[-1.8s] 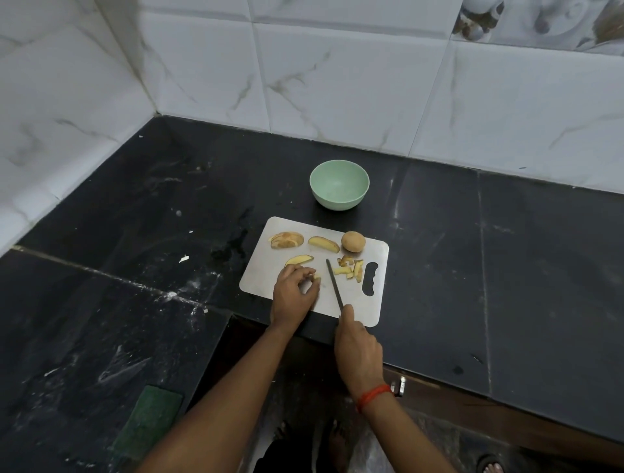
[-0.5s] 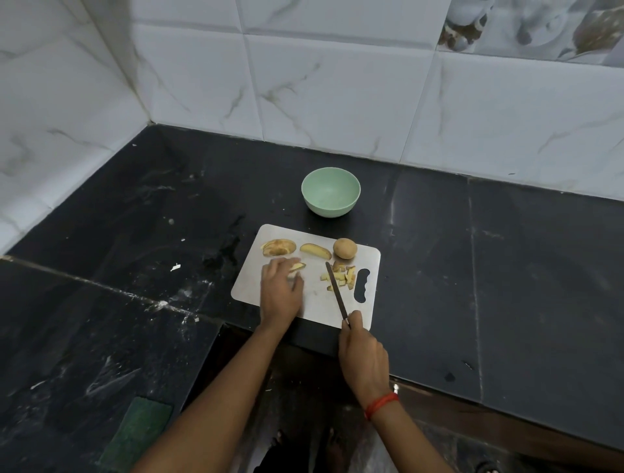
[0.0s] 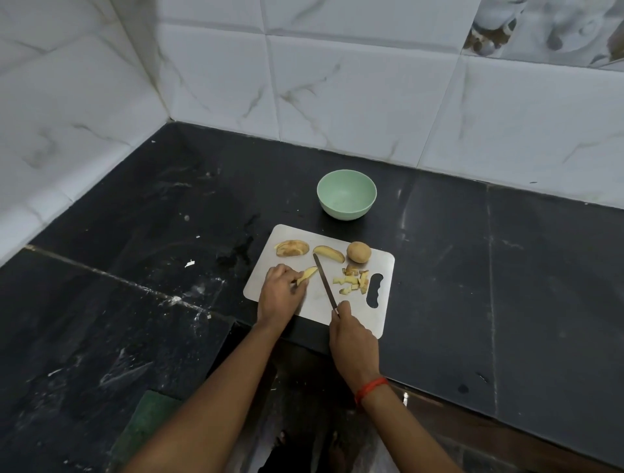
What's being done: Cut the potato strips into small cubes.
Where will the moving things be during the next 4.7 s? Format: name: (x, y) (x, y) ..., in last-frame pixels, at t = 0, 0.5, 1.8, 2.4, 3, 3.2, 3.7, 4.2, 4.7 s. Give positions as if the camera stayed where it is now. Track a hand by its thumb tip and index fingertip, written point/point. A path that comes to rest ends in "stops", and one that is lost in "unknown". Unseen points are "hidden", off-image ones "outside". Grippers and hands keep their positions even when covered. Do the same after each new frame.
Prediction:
right hand: (334, 312)/(337, 316) (332, 321)/(332, 308) (327, 318)/(328, 307) (335, 326)/(336, 321) (330, 322)/(336, 327) (330, 321)/(336, 326) (331, 323)/(336, 326) (326, 341)/(328, 328) (327, 325)/(328, 323)

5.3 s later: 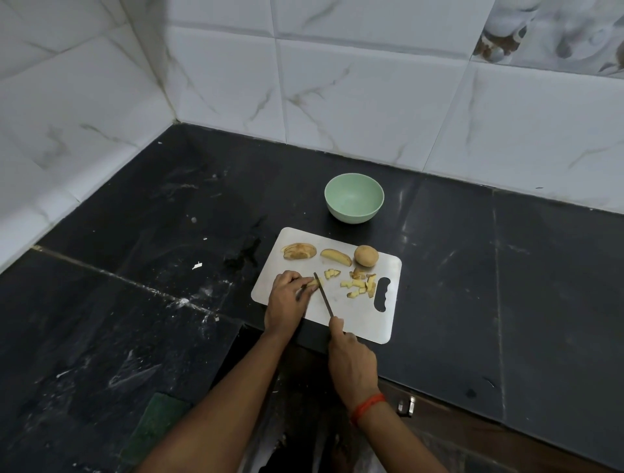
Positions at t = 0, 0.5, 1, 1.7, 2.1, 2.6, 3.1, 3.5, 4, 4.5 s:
kitchen knife: (325, 298) (328, 297) (319, 291) (382, 276) (392, 275) (398, 279) (383, 300) (378, 300) (391, 282) (390, 281)
left hand: (311, 284)/(308, 278) (311, 285)/(308, 279) (312, 287)/(310, 283) (312, 282)/(315, 265) (341, 291)/(354, 276) (335, 281)/(342, 266) (342, 286)/(344, 271) (335, 279)/(342, 267) (332, 258)/(339, 250) (332, 260)/(335, 255)
right hand: (339, 339)/(338, 322) (336, 329)/(339, 331) (332, 341)/(334, 322) (387, 306)/(388, 310) (393, 305)/(394, 309) (397, 303)/(396, 309) (383, 330)/(387, 333) (379, 330)/(384, 332) (392, 313)/(390, 318) (391, 313)/(389, 319)

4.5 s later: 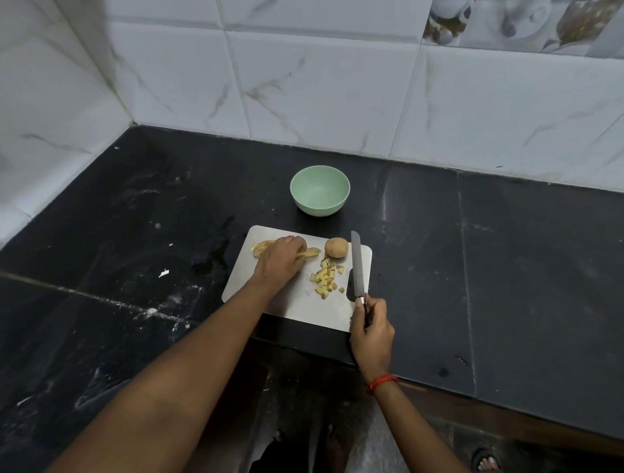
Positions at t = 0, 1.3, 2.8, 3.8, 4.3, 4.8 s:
kitchen knife: (358, 271) (302, 280) (285, 274) (286, 280) (294, 283) (287, 280)
thick potato slice: (305, 254) (288, 281) stops
left hand: (302, 255)/(304, 249) (290, 296)/(284, 285) (282, 292)/(285, 290) stops
right hand: (361, 303)/(360, 309) (313, 306)/(317, 309) (302, 314)/(295, 298) (304, 315)/(296, 296) (306, 317)/(308, 316) (305, 310)/(301, 302)

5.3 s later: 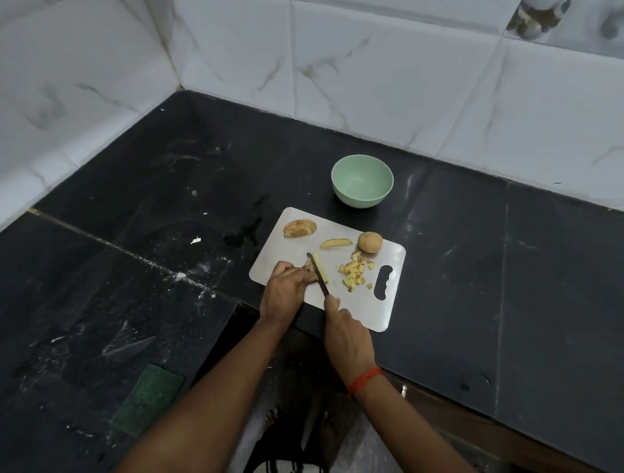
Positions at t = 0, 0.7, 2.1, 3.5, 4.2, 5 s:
kitchen knife: (320, 278) (358, 270) (353, 270) (313, 288) (313, 290) (318, 295)
left hand: (307, 277)/(312, 277) (306, 278)/(309, 259) (301, 273)/(301, 270) (301, 275)/(299, 269) (301, 276)/(300, 273) (300, 278)/(299, 276)
right hand: (337, 314)/(332, 298) (364, 304)/(366, 307) (360, 303)/(362, 309) (323, 334)/(325, 324) (322, 331)/(326, 322) (331, 330)/(333, 328)

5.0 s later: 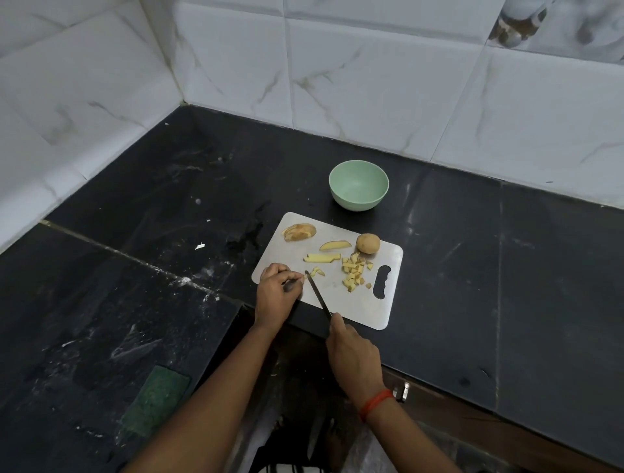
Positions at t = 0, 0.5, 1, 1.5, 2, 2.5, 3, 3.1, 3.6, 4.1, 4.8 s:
kitchen knife: (319, 295) (364, 273) (363, 275) (341, 275) (307, 275) (316, 282) (311, 286) (312, 287) (313, 286) stops
thin potato strip: (319, 260) (319, 260) (319, 260) (290, 272) (290, 277) (289, 277) (291, 276) (289, 277) (290, 278) stops
left hand: (301, 280)/(300, 278) (333, 279)/(336, 269) (308, 264)/(311, 255) (288, 278)/(285, 266) (296, 274)/(294, 272) (296, 276)/(294, 271) (297, 273)/(295, 270) (297, 275)/(295, 271) (299, 275)/(298, 271) (294, 279)/(293, 275) (295, 281)/(295, 277)
right hand: (332, 329)/(334, 327) (367, 307)/(370, 312) (366, 310)/(367, 315) (350, 307)/(353, 314) (316, 302)/(319, 305) (325, 320)/(329, 321) (322, 314)/(325, 313) (323, 322)/(327, 318) (324, 318)/(329, 322) (325, 327)/(329, 326) (325, 333)/(329, 326)

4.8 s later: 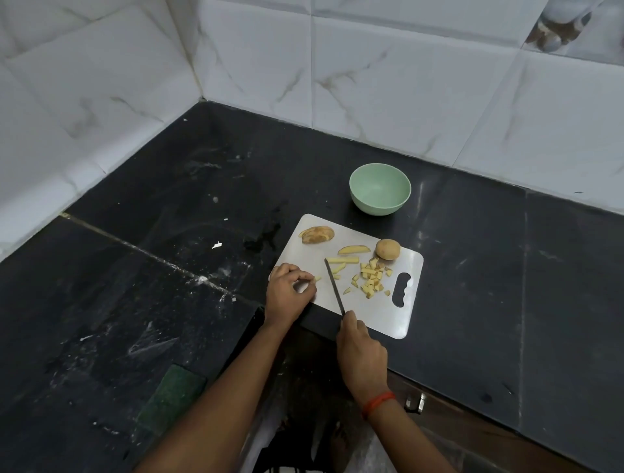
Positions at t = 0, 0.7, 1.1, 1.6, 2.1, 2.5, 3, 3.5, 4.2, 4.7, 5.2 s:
kitchen knife: (335, 290) (348, 287) (401, 273) (402, 273) (383, 269) (344, 281) (347, 284) (339, 285) (337, 284) (340, 286) (345, 284)
thin potato strip: (343, 259) (343, 259) (343, 259) (345, 259) (326, 271) stops
left hand: (312, 284)/(312, 281) (313, 279)/(313, 270) (336, 276)/(340, 266) (338, 265)/(340, 251) (320, 277)/(320, 272) (321, 276)/(321, 272) (321, 275)/(321, 270) (321, 275)/(321, 270) (323, 274)/(321, 271) (321, 277)/(320, 272) (325, 276)/(324, 269)
right hand: (342, 339)/(347, 333) (357, 322)/(361, 330) (401, 305)/(405, 314) (403, 304)/(406, 315) (387, 300)/(388, 308) (352, 309)/(356, 313) (353, 321)/(357, 325) (343, 336)/(349, 324) (344, 335)/(350, 323) (348, 335)/(351, 328) (349, 340)/(352, 330)

